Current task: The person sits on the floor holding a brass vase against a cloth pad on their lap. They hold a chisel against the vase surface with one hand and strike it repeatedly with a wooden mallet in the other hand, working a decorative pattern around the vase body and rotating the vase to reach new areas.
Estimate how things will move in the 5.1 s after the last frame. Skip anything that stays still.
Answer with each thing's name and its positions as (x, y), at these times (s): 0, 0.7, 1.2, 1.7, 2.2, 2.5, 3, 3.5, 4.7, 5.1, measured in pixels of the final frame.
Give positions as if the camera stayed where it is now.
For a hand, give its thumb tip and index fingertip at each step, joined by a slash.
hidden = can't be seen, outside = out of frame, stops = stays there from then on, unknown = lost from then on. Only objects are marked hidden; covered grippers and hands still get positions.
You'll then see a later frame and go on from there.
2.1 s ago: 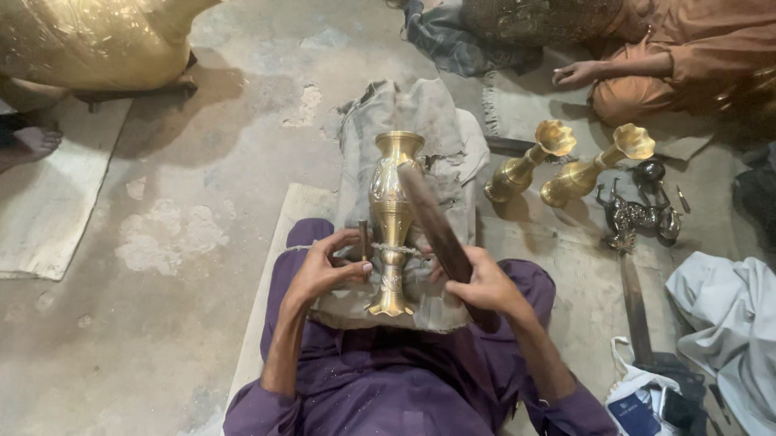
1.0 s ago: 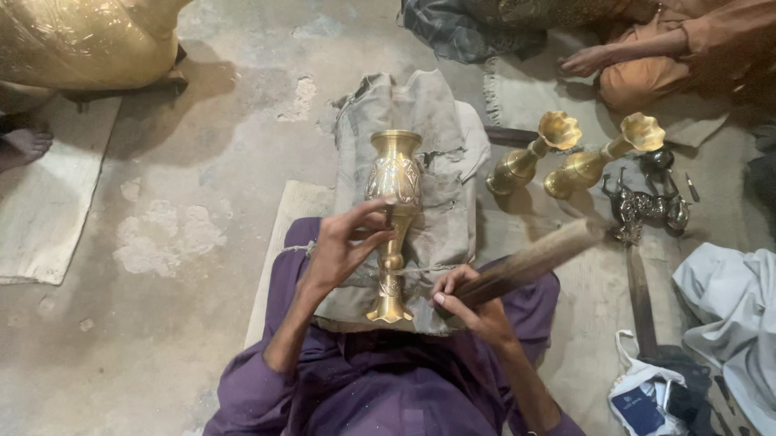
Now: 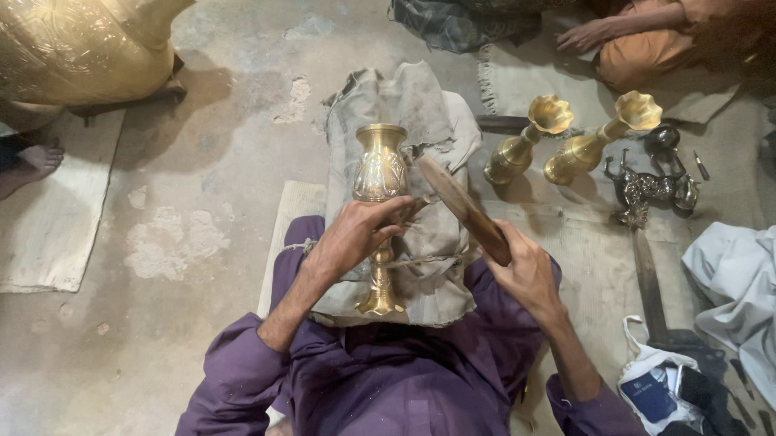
wooden stick mallet: (468, 213) (510, 209) (513, 220) (517, 226) (514, 236) (503, 231) (503, 234) (500, 225) (526, 218) (509, 226)
right hand: (484, 252)/(491, 222) (506, 247)/(509, 210) (510, 250)/(505, 218) (509, 258)/(505, 224) (508, 255)/(508, 226) (516, 253)/(518, 223) (517, 260)/(520, 228) (513, 263)/(520, 223) (526, 250)/(531, 215) (533, 253)/(531, 212)

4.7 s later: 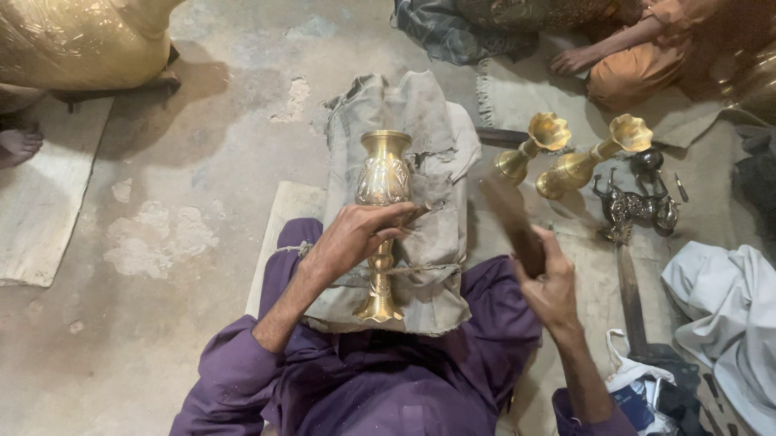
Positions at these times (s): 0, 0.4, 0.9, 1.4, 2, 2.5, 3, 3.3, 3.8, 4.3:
wooden stick mallet: (518, 230) (501, 237) (503, 234) (502, 233) (508, 225) stops
right hand: (516, 262)/(524, 227) (523, 264)/(523, 224) (525, 261)/(523, 222) (526, 260)/(521, 219) (534, 256)/(531, 215) (539, 254)/(532, 215) (537, 251)/(529, 212) (531, 246)/(529, 211) (537, 246)/(532, 209) (542, 243)/(530, 207)

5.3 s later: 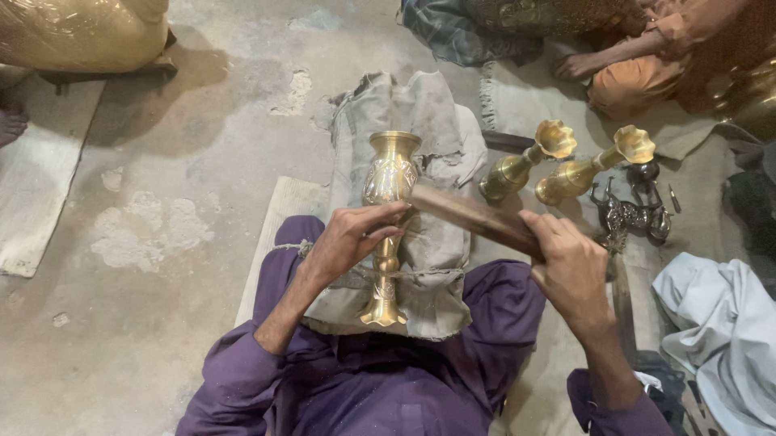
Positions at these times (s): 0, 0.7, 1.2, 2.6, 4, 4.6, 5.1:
small metal chisel: (405, 216) (406, 211) (406, 211) (341, 208) (376, 205) (397, 207) (402, 207)
wooden stick mallet: (504, 229) (526, 205) (523, 214) (557, 233) (570, 231) (581, 231) (527, 207)
brass vase with fluted rim: (588, 170) (588, 170) (588, 170) (590, 168) (604, 151) stops
left hand: (399, 236)/(407, 204) (396, 233)/(402, 202) (396, 232)/(403, 202) (349, 226)/(340, 196) (379, 224)/(380, 194) (389, 226)/(395, 196) (392, 229)/(403, 198)
right hand: (532, 249)/(528, 211) (526, 236)/(532, 206) (524, 240)/(527, 211) (535, 223)/(532, 217) (544, 241)/(563, 209) (557, 241)/(585, 205) (520, 259)/(545, 218)

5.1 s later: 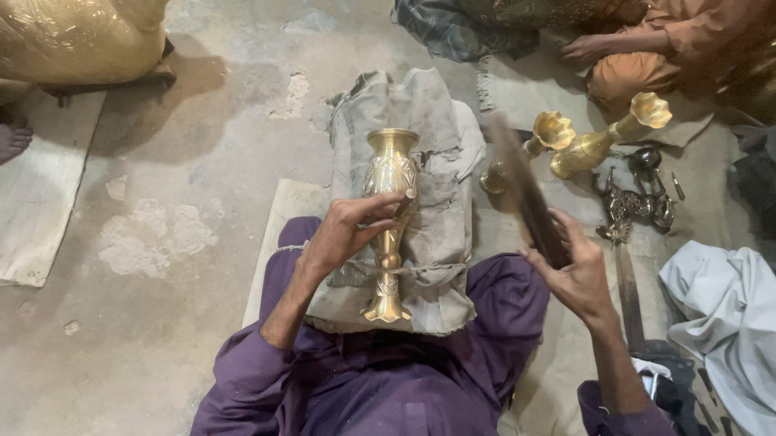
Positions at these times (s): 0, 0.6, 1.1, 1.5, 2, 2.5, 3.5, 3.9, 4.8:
wooden stick mallet: (529, 200) (509, 213) (520, 221) (527, 220) (522, 210) (532, 205) (532, 204) (533, 217) (531, 204)
right hand: (524, 252)/(548, 211) (527, 235)/(508, 186) (538, 246)/(520, 192) (545, 234)/(522, 194) (546, 237)/(538, 185) (547, 237)/(538, 186) (554, 224)/(541, 177) (561, 228)/(525, 186) (553, 230)/(534, 182)

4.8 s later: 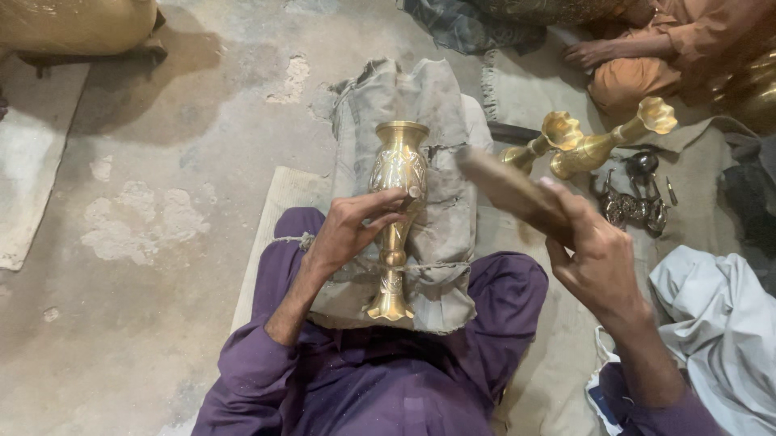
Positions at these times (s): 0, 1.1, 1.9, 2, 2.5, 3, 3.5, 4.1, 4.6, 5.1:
small metal chisel: (409, 202) (355, 198) (322, 272) (335, 282) (347, 303) (340, 253) (333, 201) (381, 190) (385, 195) (387, 195)
wooden stick mallet: (533, 205) (606, 161) (597, 206) (599, 203) (601, 208) (561, 221) (497, 264) (480, 212) (495, 190) (483, 170)
left hand: (399, 221)/(404, 192) (373, 211)/(365, 187) (344, 275)/(339, 268) (352, 290)/(347, 276) (364, 306)/(361, 290) (361, 309)/(363, 295) (343, 200)/(337, 191) (393, 209)/(376, 168) (393, 210)/(385, 179) (394, 209)/(386, 176)
right hand: (554, 231)/(539, 182) (581, 201)/(607, 157) (596, 163)/(591, 157) (589, 163)/(581, 159) (585, 180)/(578, 176) (519, 269)/(543, 230) (432, 297)/(441, 285) (499, 259)/(508, 211) (522, 225)/(512, 177) (521, 214)/(515, 153)

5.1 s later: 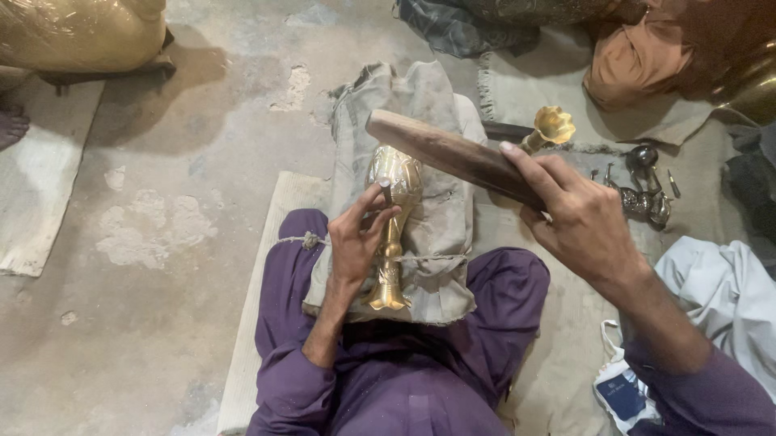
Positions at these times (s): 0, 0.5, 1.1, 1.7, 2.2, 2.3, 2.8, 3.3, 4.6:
wooden stick mallet: (479, 166) (481, 171) (502, 177) (479, 165) (485, 168) (524, 185) (526, 185) (528, 182) (529, 172)
right hand: (518, 208)/(508, 147) (512, 200)/(496, 143) (515, 194)/(497, 149) (518, 197)/(503, 138) (513, 202)/(498, 144) (534, 188)/(492, 160) (535, 183)/(487, 156) (533, 184)/(488, 155) (529, 171)/(486, 148)

